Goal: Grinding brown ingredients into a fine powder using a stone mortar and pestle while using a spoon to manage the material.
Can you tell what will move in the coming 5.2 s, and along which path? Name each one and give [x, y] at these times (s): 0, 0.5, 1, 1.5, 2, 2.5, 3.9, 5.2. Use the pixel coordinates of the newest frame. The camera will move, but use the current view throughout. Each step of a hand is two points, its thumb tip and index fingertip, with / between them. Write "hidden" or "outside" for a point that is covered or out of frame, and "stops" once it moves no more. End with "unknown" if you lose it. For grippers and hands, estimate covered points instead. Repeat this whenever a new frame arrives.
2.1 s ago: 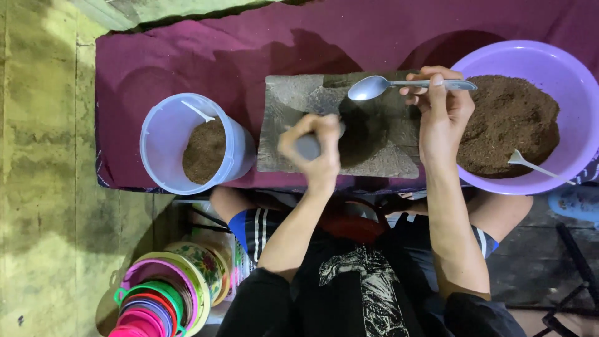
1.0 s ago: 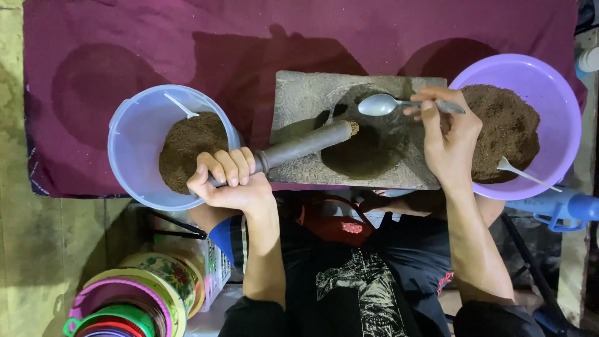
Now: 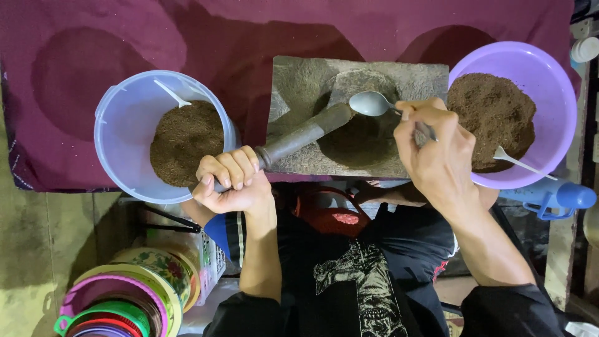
metal spoon: [390, 109] [385, 109] [384, 99] [379, 93] [369, 106] [392, 105] [399, 101] [391, 114]
right hand: [409, 112]/[413, 118] [401, 114]/[403, 119] [400, 99]/[406, 102] [391, 83]/[396, 80] [380, 98]/[379, 96] [410, 98]/[417, 96] [418, 86]/[423, 84] [417, 95]/[424, 86]

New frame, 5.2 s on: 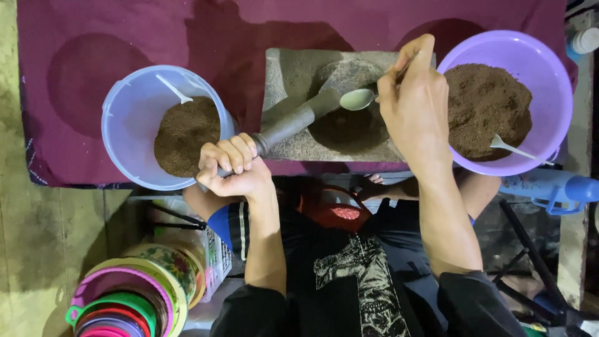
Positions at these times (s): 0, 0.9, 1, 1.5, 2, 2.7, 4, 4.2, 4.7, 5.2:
gray cylindrical pestle: [280, 132] [281, 127] [282, 129] [282, 129] [282, 129] [283, 129] [285, 126] [288, 127] [307, 108] [308, 103]
metal spoon: [373, 95] [366, 96] [378, 84] [376, 91] [379, 106] [391, 94] [411, 108] [397, 113] [378, 104] [376, 92]
left hand: [213, 160]/[229, 170] [214, 157]/[228, 166] [213, 157]/[228, 167] [209, 159]/[224, 170] [209, 158]/[224, 169] [210, 160]/[225, 171] [223, 164]/[244, 162] [244, 165]/[266, 156] [266, 131]/[286, 114] [276, 124]/[265, 69]
right hand: [397, 76]/[401, 66] [384, 79]/[389, 76] [391, 72]/[400, 67] [391, 85]/[392, 94] [404, 95]/[403, 113] [408, 90]/[409, 101] [427, 103]/[437, 107] [416, 113]/[404, 110] [445, 132]/[451, 77] [450, 96]/[440, 64]

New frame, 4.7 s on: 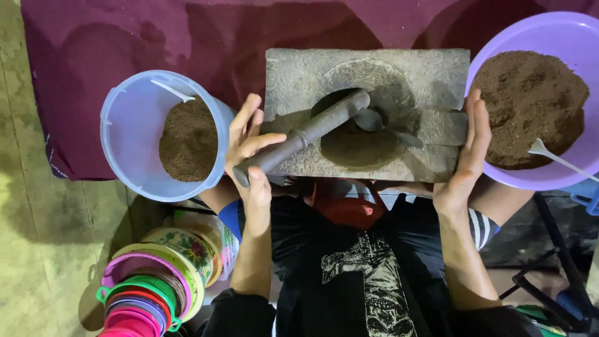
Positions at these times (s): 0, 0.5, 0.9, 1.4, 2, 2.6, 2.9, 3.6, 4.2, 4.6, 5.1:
gray cylindrical pestle: [304, 137] [307, 126] [310, 127] [315, 152] [312, 157] [322, 174] [301, 191] [285, 173] stops
metal spoon: [388, 131] [388, 114] [393, 123] [393, 136] [394, 152] [398, 156] [398, 153] [373, 149] [384, 136] [381, 132] [379, 148]
rectangular stone mortar: [364, 114] [368, 119] [372, 119] [370, 140] [369, 135] stops
left hand: [253, 171]/[283, 138] [268, 157]/[260, 83] [273, 172]/[282, 104] [293, 191]/[279, 113] [249, 162]/[265, 169] [282, 154]/[299, 188] [236, 207]/[249, 237] [214, 215]/[234, 228] [213, 214]/[236, 227] [211, 212]/[235, 225] [208, 213]/[236, 222]
right hand: [467, 177]/[483, 103] [480, 122]/[474, 72] [511, 140]/[496, 71] [481, 154]/[485, 91] [397, 158]/[404, 140] [409, 153]/[413, 157] [414, 156]/[411, 154] [394, 166]/[383, 159] [407, 155]/[394, 156] [407, 148]/[392, 146] [398, 164]/[392, 153]

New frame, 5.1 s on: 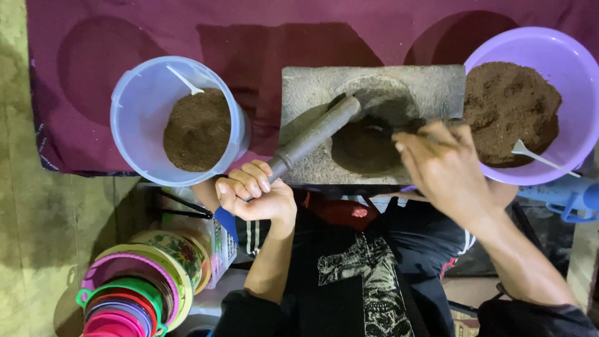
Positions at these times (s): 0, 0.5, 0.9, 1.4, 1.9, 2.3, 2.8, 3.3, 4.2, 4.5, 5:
metal spoon: [386, 131] [380, 136] [385, 128] [395, 113] [381, 129] [383, 119] [373, 131] [387, 125] [370, 130] [371, 129] [370, 134]
left hand: [223, 186]/[250, 196] [217, 188]/[245, 197] [215, 189]/[245, 199] [215, 191]/[248, 195] stops
right hand: [404, 146]/[398, 136] [399, 157]/[393, 144] [404, 144]/[395, 135] [412, 137]/[404, 124] [400, 142]/[387, 122] [407, 141]/[391, 137] [392, 150]/[377, 148] [410, 131]/[401, 127] [392, 142]/[373, 141] [391, 138]/[372, 141] [398, 143]/[380, 144]

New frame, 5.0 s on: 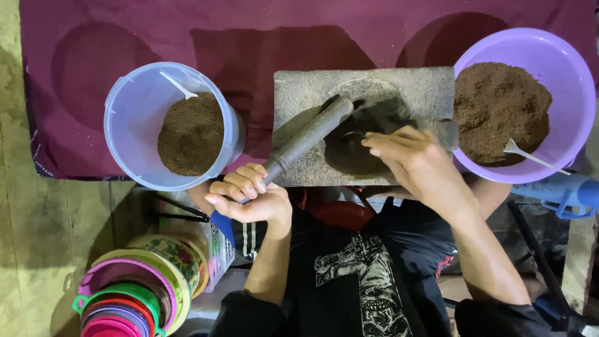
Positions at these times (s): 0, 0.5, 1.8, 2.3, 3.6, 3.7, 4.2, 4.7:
metal spoon: [360, 136] [378, 130] [361, 132] [379, 135] [364, 135] [368, 117] [364, 133] [365, 139]
right hand: [388, 144]/[371, 145] [398, 145]/[389, 133] [381, 147]/[368, 144] [396, 153]/[384, 141] [380, 141]/[368, 144] [385, 137]/[372, 139] [385, 143]/[369, 145] [392, 149]/[374, 145]

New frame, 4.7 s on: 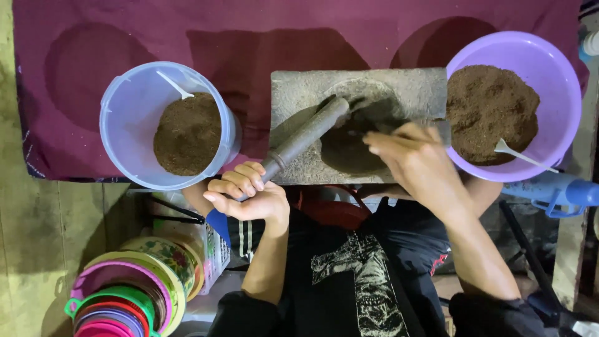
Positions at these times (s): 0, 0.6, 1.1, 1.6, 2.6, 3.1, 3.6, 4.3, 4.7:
metal spoon: [361, 136] [354, 133] [376, 127] [367, 128] [372, 131] [371, 131] [370, 130] [360, 131] [374, 117]
left hand: [207, 197]/[237, 199] [206, 196]/[237, 200] [207, 197]/[238, 199] [205, 196]/[236, 200] [205, 196]/[232, 184] [203, 201]/[235, 200] stops
right hand: [387, 146]/[370, 142] [380, 143]/[366, 142] [396, 144]/[382, 139] [389, 140]/[373, 141] [385, 142]/[380, 130] [377, 128]/[368, 129] [388, 136]/[383, 139] [382, 141]/[368, 142] [392, 131]/[379, 133]

